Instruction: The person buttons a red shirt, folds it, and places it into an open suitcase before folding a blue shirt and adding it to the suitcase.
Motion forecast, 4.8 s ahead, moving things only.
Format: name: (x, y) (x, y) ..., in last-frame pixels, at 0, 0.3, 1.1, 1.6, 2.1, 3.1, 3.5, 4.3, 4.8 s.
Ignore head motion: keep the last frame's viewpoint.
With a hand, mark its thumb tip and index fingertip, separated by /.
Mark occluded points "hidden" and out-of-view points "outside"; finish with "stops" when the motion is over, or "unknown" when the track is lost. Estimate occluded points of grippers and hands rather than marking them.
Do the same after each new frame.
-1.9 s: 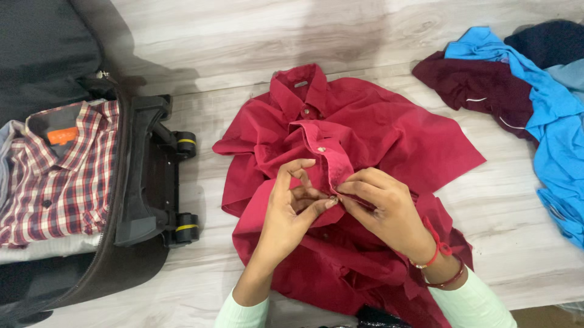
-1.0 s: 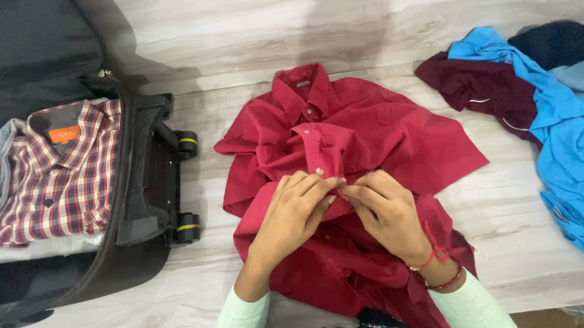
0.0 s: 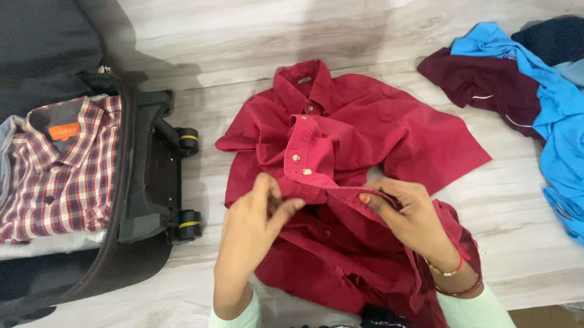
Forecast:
red button-up shirt: (338, 187) (337, 188) (338, 187) (338, 186) (340, 174) (344, 199) stops
left hand: (299, 203)/(271, 196) (300, 202)/(287, 191) (336, 222)/(338, 211) (337, 207)/(332, 205) (347, 214)/(349, 182) (336, 189)/(329, 177) (313, 192)/(310, 169) (338, 174)/(313, 163) (318, 191)/(308, 181)
right hand: (363, 199)/(363, 195) (372, 185)/(371, 191) (357, 200)/(358, 192) (340, 219)/(347, 203) (362, 205)/(357, 195) (348, 197)/(351, 182) (371, 132)/(369, 131) (362, 136)/(348, 127) (371, 157)/(357, 133)

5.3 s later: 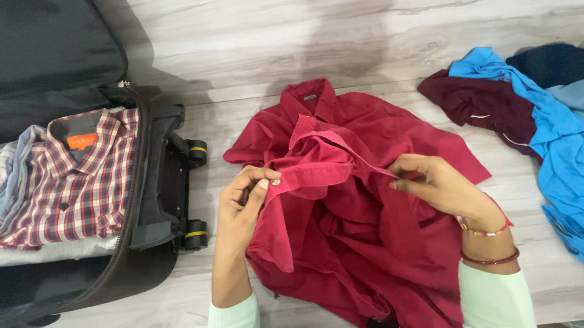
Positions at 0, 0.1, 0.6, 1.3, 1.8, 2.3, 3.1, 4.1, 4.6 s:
red button-up shirt: (347, 205) (347, 205) (351, 205) (349, 203) (346, 215) (346, 215) (359, 182) (493, 119) outside
left hand: (266, 181)/(276, 177) (262, 181)/(272, 178) (325, 216)/(331, 194) (336, 210)/(330, 196) (297, 199)/(286, 174) (283, 203)/(295, 193) (222, 91)/(229, 100) outside outside
right hand: (396, 188)/(392, 183) (391, 189)/(391, 193) (379, 208)/(364, 165) (363, 231)/(349, 184) (391, 204)/(383, 166) (397, 180)/(384, 177) (510, 55)/(517, 50) unknown

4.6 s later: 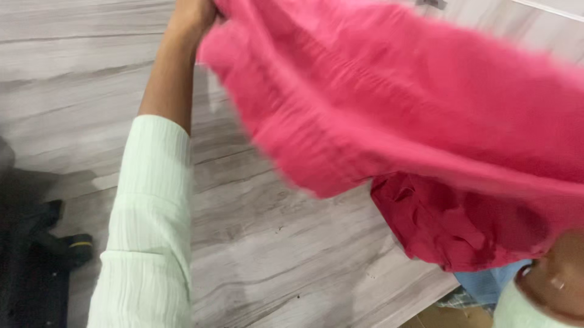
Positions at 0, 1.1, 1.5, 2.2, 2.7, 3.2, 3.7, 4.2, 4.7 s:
red button-up shirt: (420, 128) (274, 233) (275, 214) (285, 221) (301, 241) (300, 240) (305, 241) (298, 243) (306, 261)
left hand: outside (216, 246)/(196, 225) (220, 217)/(197, 197) outside (214, 251)/(213, 227) (218, 282)/(200, 250) (251, 180)/(241, 171) (208, 193)/(205, 190) (204, 196)/(193, 197)
right hand: (530, 243)/(525, 171) (314, 213)/(320, 190) (296, 202)/(297, 180) (420, 270)/(404, 248) (398, 259)/(391, 226) (350, 248)/(358, 220) (335, 158)/(343, 152) (334, 194)/(335, 192) (349, 199)/(357, 188)

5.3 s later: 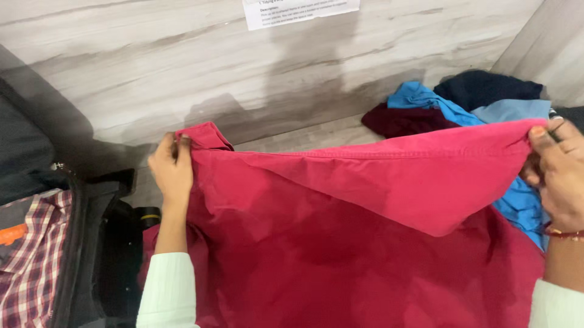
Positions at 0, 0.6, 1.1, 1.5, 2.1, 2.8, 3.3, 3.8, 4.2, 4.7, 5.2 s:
red button-up shirt: (347, 241) (337, 222) (327, 216) (312, 210) (309, 209) (320, 235) (322, 225) (319, 222) (324, 232) (325, 240) (325, 226)
left hand: (182, 136)/(177, 145) (289, 206)/(277, 180) (296, 204)/(282, 178) (221, 205)/(198, 187) (247, 251)/(227, 224) (239, 240)/(225, 213) (239, 278)/(228, 250) outside outside/(219, 320) outside outside
right hand: (530, 132)/(526, 141) (344, 169)/(352, 144) (366, 153)/(379, 131) (370, 151)/(383, 129) (322, 230)/(325, 195) (325, 216)/(327, 188) (395, 223)/(403, 193) (335, 304)/(318, 277) outside/(285, 327) outside/(371, 309) (523, 318)/(506, 287)

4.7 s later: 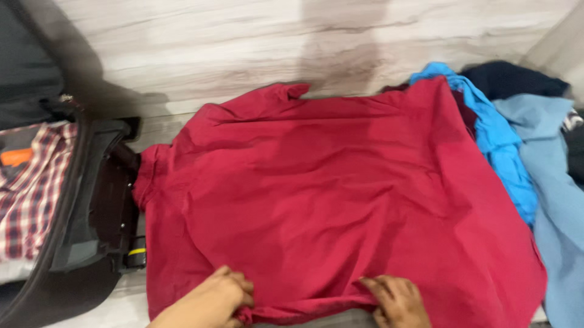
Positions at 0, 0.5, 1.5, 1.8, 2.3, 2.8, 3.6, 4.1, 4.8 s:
red button-up shirt: (328, 205) (331, 192) (343, 195) (327, 181) (330, 176) (314, 173) (305, 176) (324, 177) (335, 179)
left hand: (238, 321)/(244, 312) (222, 288)/(245, 268) (222, 223)/(223, 221) (254, 164)/(253, 141) (209, 183)/(200, 180) (197, 142)/(182, 118) (177, 236)/(184, 210) (266, 248)/(269, 208) (323, 239)/(324, 207)
right hand: (378, 309)/(362, 279) (512, 311)/(500, 279) (581, 210)/outside (444, 166)/(462, 142) (367, 187)/(373, 165) (361, 180)/(369, 158) (338, 240)/(311, 217) (332, 251)/(309, 229) (541, 218)/(529, 201)

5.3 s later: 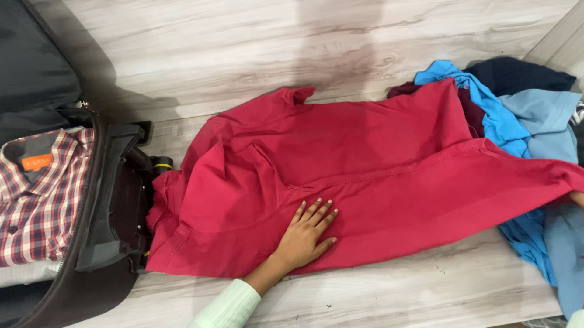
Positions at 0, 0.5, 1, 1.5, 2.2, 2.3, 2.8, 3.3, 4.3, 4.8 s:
left hand: (335, 240)/(336, 210) (335, 238)/(336, 209) (344, 260)/(345, 221) (333, 270)/(350, 264) (337, 273)/(353, 266) (336, 273)/(352, 266) (333, 272)/(345, 268) (334, 270)/(344, 273) (335, 273)/(346, 265) (349, 268)/(350, 249)
right hand: (555, 192)/(554, 181) outside (531, 204)/(575, 191) (487, 163)/(493, 152) (463, 167)/(469, 161) (485, 156)/(488, 152) (474, 85)/(478, 80) (448, 93)/(462, 85) (375, 230)/(369, 200) (578, 226)/outside

